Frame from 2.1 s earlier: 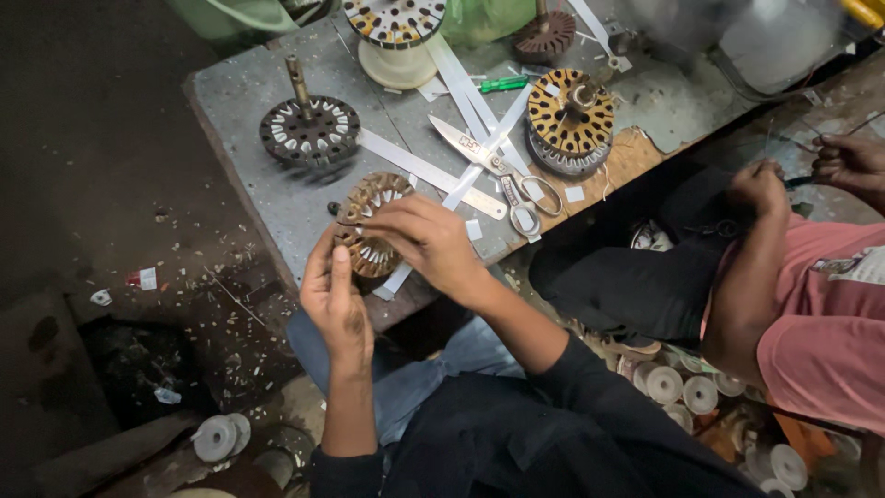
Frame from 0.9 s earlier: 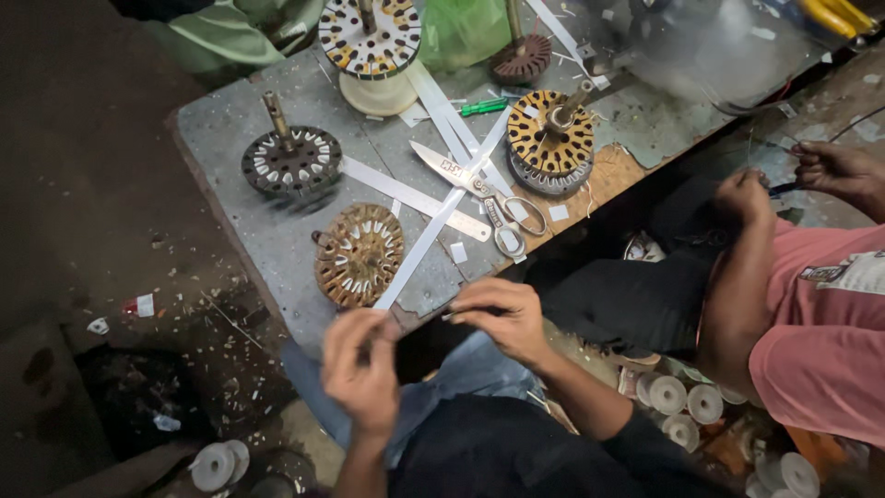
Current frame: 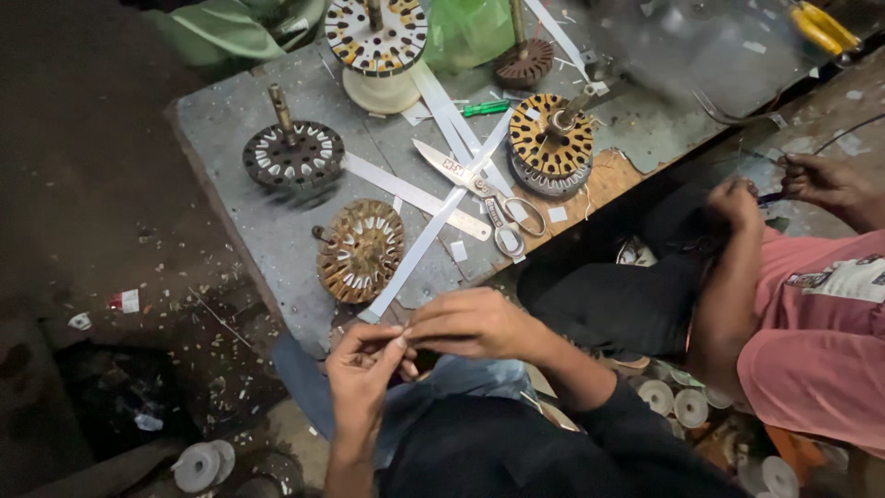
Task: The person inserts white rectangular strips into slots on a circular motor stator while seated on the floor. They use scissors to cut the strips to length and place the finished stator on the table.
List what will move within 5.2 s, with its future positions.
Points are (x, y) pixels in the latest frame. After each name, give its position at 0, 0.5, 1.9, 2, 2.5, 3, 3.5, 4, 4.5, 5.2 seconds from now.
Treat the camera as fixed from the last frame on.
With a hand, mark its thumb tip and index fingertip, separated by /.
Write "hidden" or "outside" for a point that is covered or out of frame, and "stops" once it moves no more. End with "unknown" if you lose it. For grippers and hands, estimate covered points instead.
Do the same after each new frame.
tan stator with white inserts: (361, 250) (361, 250) (361, 237) (360, 238) (349, 265) (346, 301) (307, 242) (293, 245) (295, 223) (295, 223)
small white insulation piece: (405, 333) (409, 292) (355, 249) (359, 247) hidden hidden hidden hidden hidden hidden
left hand: (398, 341)/(395, 331) (325, 293)/(309, 269) (354, 262)/(346, 243) (354, 262)/(346, 243) (311, 265)/(315, 243) (321, 233)/(337, 220) (293, 157)/(283, 149) (294, 151)/(256, 123) (346, 317)/(335, 303) (382, 306)/(375, 297)
right hand: (425, 344)/(412, 330) (420, 298)/(417, 283) (377, 247)/(365, 231) (379, 241)/(371, 227) (374, 216)/(358, 201) (399, 277)/(374, 275) (419, 248)/(395, 235) (414, 254)/(397, 247) (519, 264)/(519, 261) (580, 110)/(599, 89)

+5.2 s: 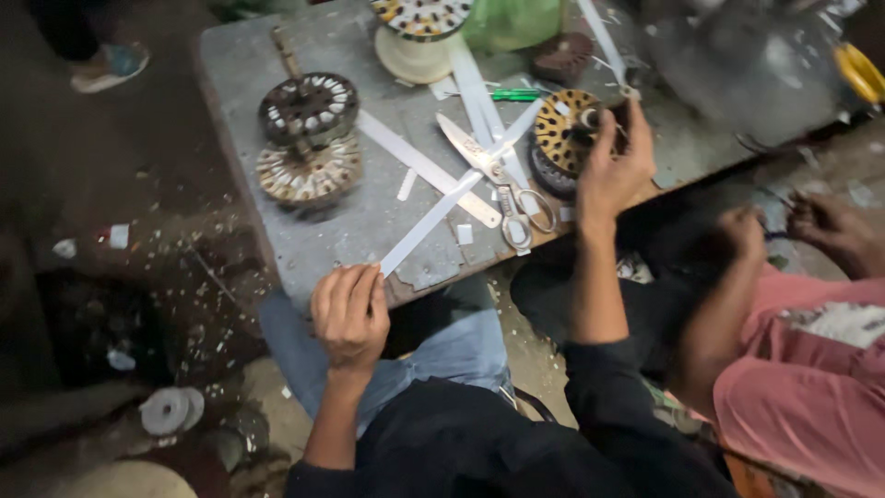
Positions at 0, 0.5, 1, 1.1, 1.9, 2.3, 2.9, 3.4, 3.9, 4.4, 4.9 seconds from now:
yellow-brown stator with empty slots: (573, 130) (575, 129) (466, 219) (433, 274) (338, 250) (348, 239) (349, 237) (358, 226) stops
left hand: (378, 277)/(374, 266) (372, 274)/(369, 265) (434, 304)/(409, 272) (443, 323)/(429, 288) (298, 247)/(295, 233) (320, 239)/(315, 223) (313, 257)/(295, 241) (326, 251)/(307, 236) (323, 251)/(301, 236) (387, 304)/(386, 277) (393, 313)/(381, 271)
right hand: (610, 114)/(633, 95) (601, 104)/(624, 94) (496, 195)/(509, 172) (457, 231)/(464, 204) (517, 254)/(520, 240) (452, 288)/(447, 274) (442, 398)/(419, 373) outside/(407, 495) outside (532, 225)/(532, 202) (537, 222)/(549, 173)

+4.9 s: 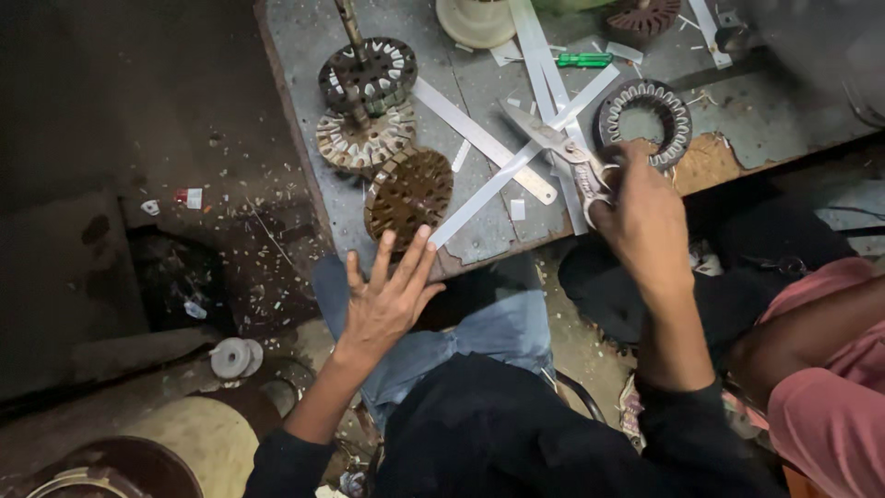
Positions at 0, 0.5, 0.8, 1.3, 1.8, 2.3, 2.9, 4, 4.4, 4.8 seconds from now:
large metal scissors: (575, 156) (601, 217) (549, 241) (514, 253) (422, 346) (419, 335) (597, 217) (546, 305) (527, 317) (512, 306)
long white insulation strip: (524, 156) (524, 156) (530, 170) (527, 184) (543, 166) (527, 228) (349, 276) (516, 150) (557, 159) (556, 181)
left hand: (439, 286)/(430, 243) (442, 289)/(438, 263) (445, 286)/(445, 266) (442, 284)/(436, 271) (402, 311)/(397, 299) (402, 313)/(398, 302) (190, 349)/(193, 353) (452, 263)/(442, 247) (453, 260)/(448, 243) (461, 254)/(448, 235)
right hand: (598, 200)/(617, 146) (576, 263)/(600, 227) (538, 281)/(556, 244) (503, 285)/(524, 242) (430, 310)/(437, 294) (436, 302)/(452, 290) (611, 234)/(642, 215) (541, 352)/(554, 293) (541, 371)/(531, 303) (528, 356)/(515, 302)

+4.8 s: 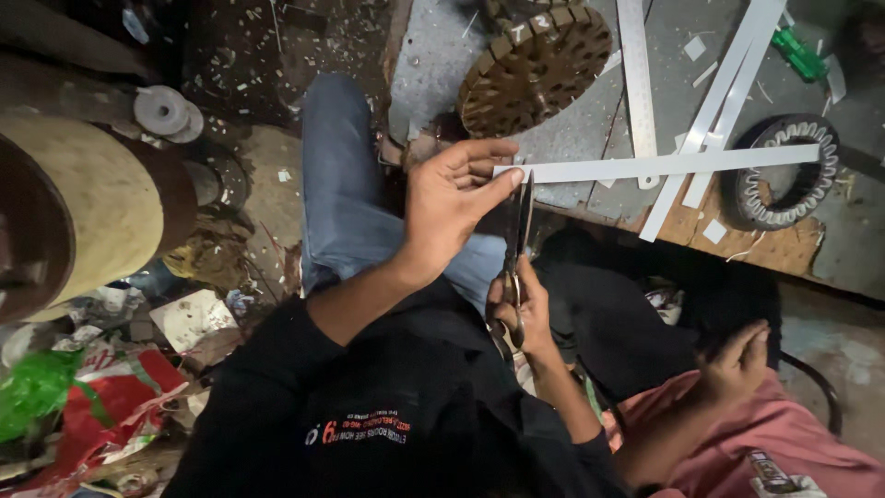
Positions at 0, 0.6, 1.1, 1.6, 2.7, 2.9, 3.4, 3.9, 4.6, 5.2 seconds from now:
large metal scissors: (517, 256) (518, 248) (573, 248) (688, 142) stops
long white insulation strip: (661, 165) (667, 160) (687, 109) stops
small white insulation piece: hidden hidden (513, 173) (516, 143) (491, 200) (545, 111) (513, 50) (517, 57) (468, 41) (413, 1)
left hand: (514, 176)/(513, 145) (519, 175)/(519, 149) (506, 179)/(510, 156) (520, 179)/(534, 165) (477, 202)/(482, 193) (458, 99)/(447, 60) (487, 63)/(501, 33) (484, 59)/(498, 19) (482, 26)/(493, 16) outside
right hand: (490, 303)/(508, 247) (487, 295)/(504, 248) (543, 280)/(568, 225) (679, 196)/(696, 155) (497, 223)/(505, 195) (547, 125)/(568, 109) (521, 82)/(553, 57) (527, 81)/(550, 64) (486, 96)/(527, 53) (452, 86)/outside

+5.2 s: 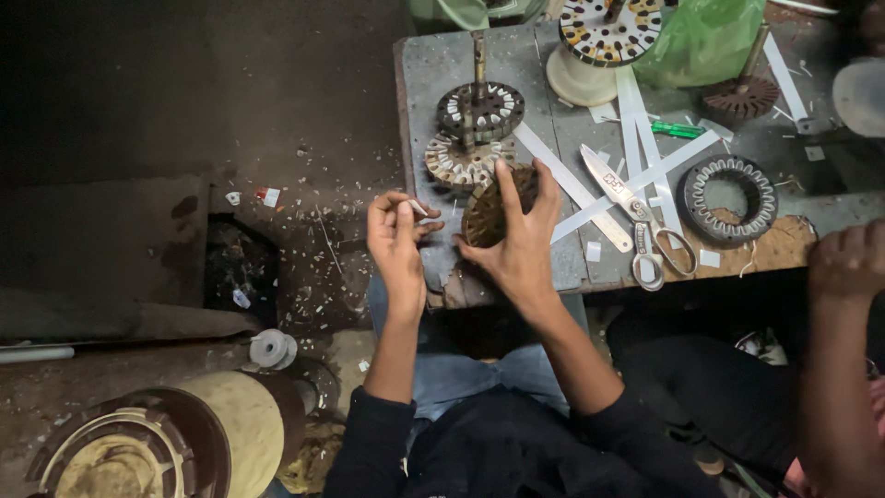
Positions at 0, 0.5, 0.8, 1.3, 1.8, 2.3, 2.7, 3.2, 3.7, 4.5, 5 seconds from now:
large metal scissors: (636, 212) (636, 212) (639, 210) (691, 248) (580, 323) (573, 309) (577, 307) (606, 239) (598, 229) (546, 229) (551, 266)
long white insulation strip: (626, 190) (626, 190) (626, 190) (625, 194) (634, 190) (640, 187) (645, 187) (632, 191) (632, 191) (632, 191) (653, 199)
small white insulation piece: (418, 209) (462, 234) (500, 246) (522, 251) (547, 242) (551, 242) (550, 243) (515, 272) (512, 276) (509, 302) (533, 283)
left hand: (405, 205)/(406, 196) (460, 237)/(460, 221) (495, 249)/(494, 232) (519, 251)/(520, 233) (556, 246)/(548, 216) (558, 246)/(550, 213) (556, 247)/(550, 215) (512, 272)/(512, 259) (508, 279)/(510, 266) (498, 303)/(501, 292) (521, 289)/(517, 275)
right hand: (459, 243)/(502, 162) (642, 244)/(648, 202) (650, 266)/(647, 224) (665, 260)/(695, 218) (552, 372)/(561, 326) (549, 360)/(566, 294) (547, 352)/(569, 296) (580, 258)/(600, 215) (564, 255)/(589, 220) (560, 251)/(558, 212) (578, 281)/(574, 243)

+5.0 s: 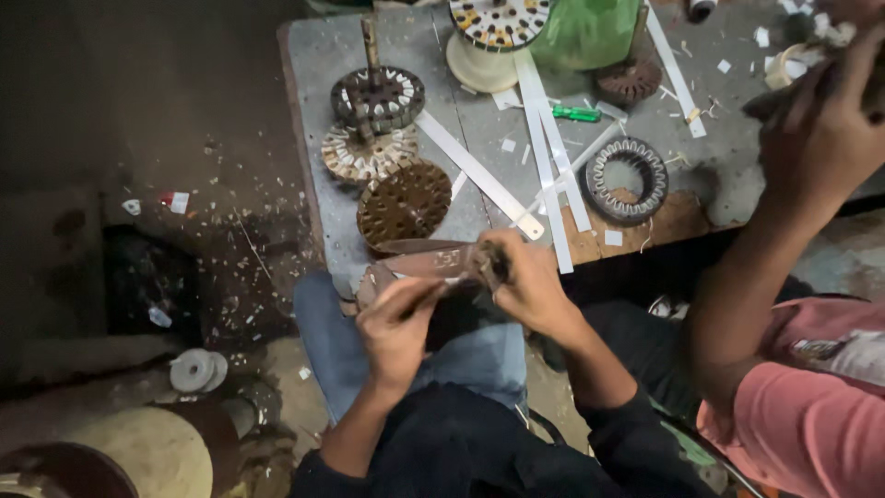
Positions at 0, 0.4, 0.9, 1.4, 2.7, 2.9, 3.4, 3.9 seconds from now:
large metal scissors: (470, 260) (565, 260) (559, 249) (557, 259) (467, 341) (467, 342) (478, 344) (478, 254)
long white insulation strip: (564, 183) (591, 185) (568, 218) (562, 224) (548, 228) stops
small white insulation piece: (449, 281) (447, 273) hidden hidden (431, 295) (429, 294) (423, 288) (398, 292)
left hand: (438, 288)/(433, 275) (441, 279)/(440, 267) (446, 297)/(453, 279) (451, 306)/(457, 290) (433, 298)/(432, 285) (431, 297)/(432, 284) (423, 293)/(421, 278) (396, 296)/(396, 282)
right hand: (497, 273)/(488, 236) (490, 285)/(533, 261) (479, 278)/(524, 247) (475, 289)/(519, 261) (496, 404)/(469, 341) (479, 405)/(468, 341) (480, 400)/(477, 337) (502, 285)/(478, 230)

